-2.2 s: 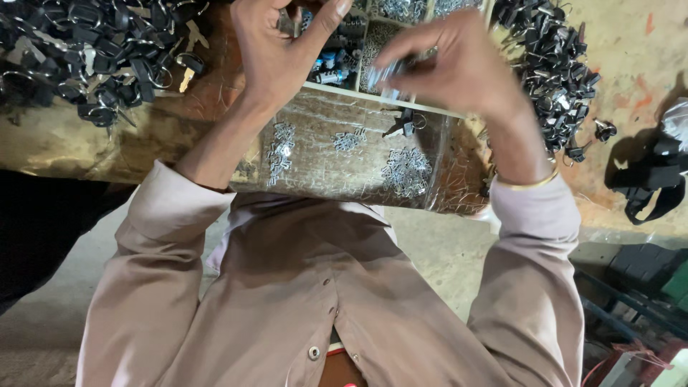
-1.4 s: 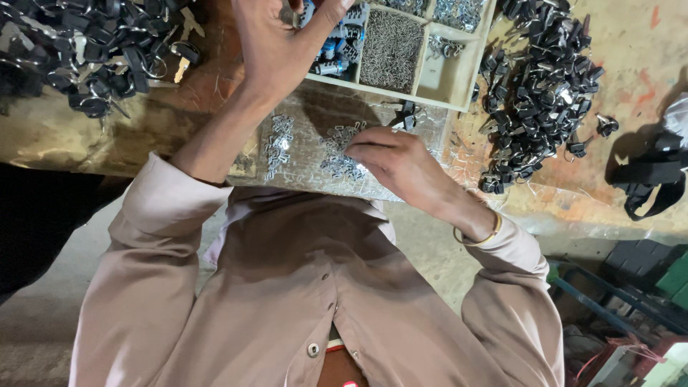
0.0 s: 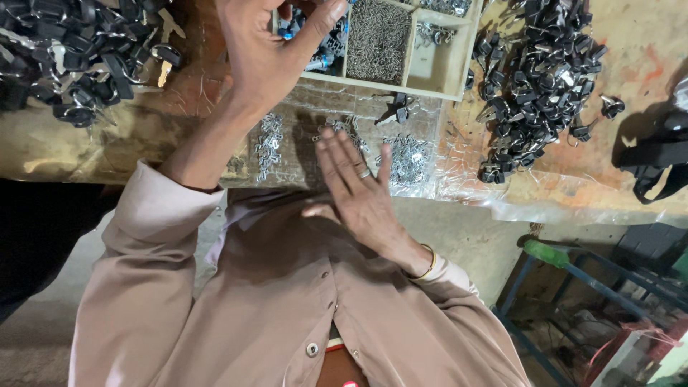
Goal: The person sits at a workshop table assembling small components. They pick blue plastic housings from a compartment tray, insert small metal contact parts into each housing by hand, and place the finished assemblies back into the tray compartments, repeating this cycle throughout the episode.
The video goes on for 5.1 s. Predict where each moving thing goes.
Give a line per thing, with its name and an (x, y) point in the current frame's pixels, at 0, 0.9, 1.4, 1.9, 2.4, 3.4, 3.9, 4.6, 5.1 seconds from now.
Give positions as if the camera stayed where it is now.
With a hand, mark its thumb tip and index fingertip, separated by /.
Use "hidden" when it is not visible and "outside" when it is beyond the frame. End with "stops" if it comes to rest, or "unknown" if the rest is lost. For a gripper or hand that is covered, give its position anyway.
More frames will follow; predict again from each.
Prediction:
blue-capped lock cylinder: (346, 3) (337, 22) (335, 24) (327, 24) (324, 25) (325, 20) (331, 3) (331, 3) (325, 15)
handful of small silver wafers: (344, 140) (315, 139) stops
left hand: (339, 3)/(327, 2) (330, 36)/(327, 4) (326, 39)/(325, 10) (325, 39)/(321, 9) (325, 37)/(319, 9) (326, 31)/(321, 3) (324, 21)/outside (324, 21)/outside (325, 27)/outside
right hand: (304, 209)/(326, 142) (367, 32)/(368, 23) (355, 26)/(355, 8) (348, 27)/(345, 10) (342, 26)/(340, 10) (342, 25)/(341, 8) (350, 30)/(355, 13) outside (345, 16)/outside

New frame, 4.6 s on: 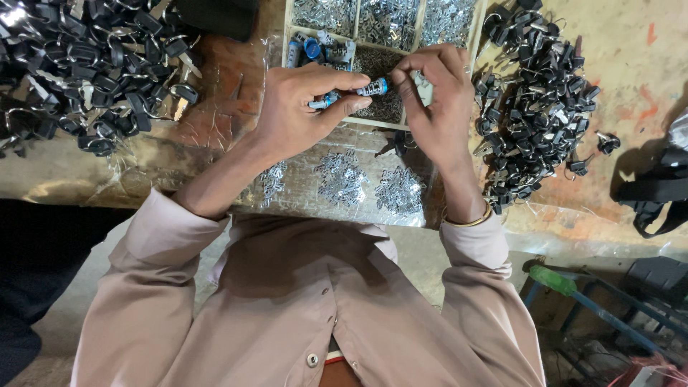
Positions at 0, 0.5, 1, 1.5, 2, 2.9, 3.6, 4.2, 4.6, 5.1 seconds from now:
left hand: (366, 101)/(365, 78) (366, 105)/(365, 83) (367, 109)/(369, 88) (366, 106)/(370, 85) (365, 105)/(366, 85) (365, 104)/(363, 88) (365, 104)/(362, 91) stops
right hand: (399, 72)/(404, 69) (383, 96)/(385, 86) (382, 101)/(387, 90) (387, 93)/(391, 85) (380, 94)/(387, 86) (388, 92)/(391, 86) (391, 95)/(394, 86) (394, 96)/(394, 85) (394, 98)/(394, 87) (400, 94)/(404, 80)

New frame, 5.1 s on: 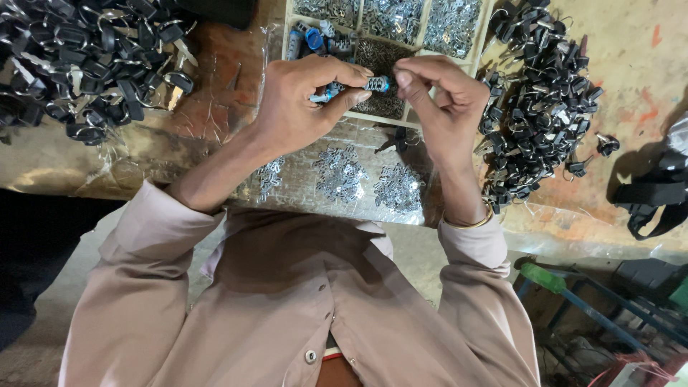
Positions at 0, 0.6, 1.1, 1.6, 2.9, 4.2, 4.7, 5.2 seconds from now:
blue-capped lock cylinder: (377, 84) (378, 79) (313, 103) (272, 183) (329, 202) (331, 207) (332, 212) (325, 210)
left hand: (364, 92)/(360, 79) (367, 83)/(361, 74) (302, 114)/(287, 104) (268, 191)/(253, 181) (318, 213)/(318, 201) (323, 217)/(321, 203) (324, 220)/(322, 209) (319, 219)/(315, 207)
right hand: (397, 79)/(401, 64) (401, 149)/(404, 137) (314, 194)/(319, 174) (297, 202)/(306, 161) (338, 209)/(346, 189) (343, 215)/(349, 207) (353, 214)/(361, 202) (346, 215)/(368, 184)

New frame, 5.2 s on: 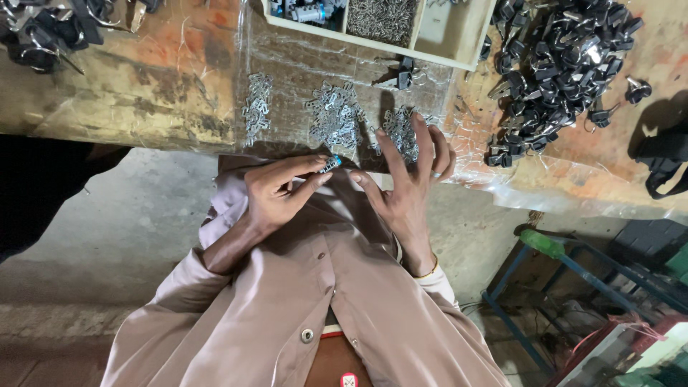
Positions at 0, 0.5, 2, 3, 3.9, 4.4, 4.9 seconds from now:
right hand: (353, 171)/(378, 135) (357, 183)/(361, 176) (352, 173)/(356, 168) (367, 176)/(377, 160) (382, 161)/(387, 157) (339, 168)/(346, 160) (328, 173)/(324, 158)

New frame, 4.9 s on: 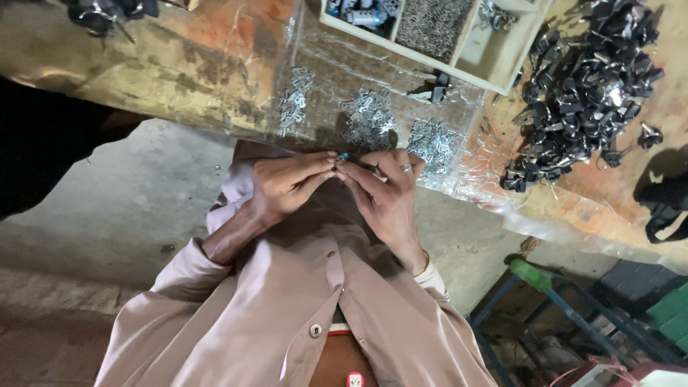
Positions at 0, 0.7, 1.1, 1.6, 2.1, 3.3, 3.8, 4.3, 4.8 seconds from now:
blue-capped lock cylinder: (341, 159) (293, 145) (325, 151) (318, 147) (348, 154) (363, 164) (383, 182) hidden hidden
black-headed keys on a ring: (435, 88) (435, 88) (435, 88) (435, 88) (435, 88) (425, 166) (438, 184) hidden hidden
left hand: (328, 170)/(329, 157) (290, 156)/(279, 145) (319, 162)/(312, 147) (314, 159)/(305, 144) (336, 165)/(336, 150) (353, 164)/(362, 153) (367, 183)/(364, 160) (374, 168)/(371, 155) (376, 120)/(379, 108)
right hand: (343, 177)/(342, 162) (317, 165)/(321, 126) (355, 171)/(354, 163) (346, 147)/(350, 139) (351, 165)/(369, 146) (412, 170)/(419, 154) (416, 183)/(404, 172) outside (532, 104)/(542, 97)

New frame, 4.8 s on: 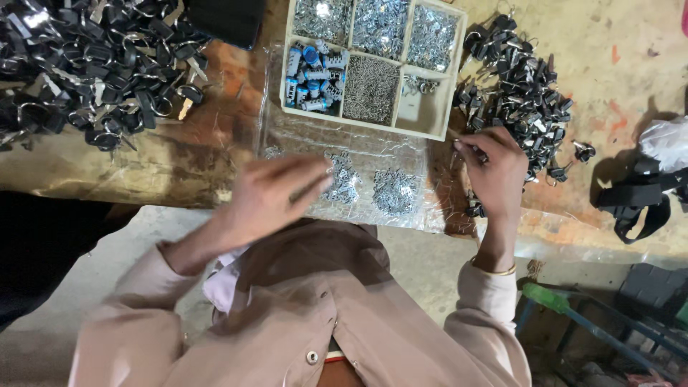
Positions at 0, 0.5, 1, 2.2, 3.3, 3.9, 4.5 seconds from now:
blue-capped lock cylinder: hidden hidden (348, 86) (365, 106) (364, 110) (362, 114) (369, 99)
black-headed keys on a ring: (473, 154) (416, 158) (395, 146) (387, 155) stops
left hand: (326, 178)/(326, 168) (334, 102)/(328, 85) (359, 98)/(362, 76) (360, 117)/(357, 100) (363, 116)/(358, 104) (361, 118)/(358, 104) (361, 110)/(361, 91)
right hand: (463, 143)/(469, 136) (412, 152)/(426, 164) (394, 144)/(401, 134) (383, 104)/(377, 98) (376, 111)/(373, 101) (370, 117)/(369, 106) (378, 112)/(383, 96)

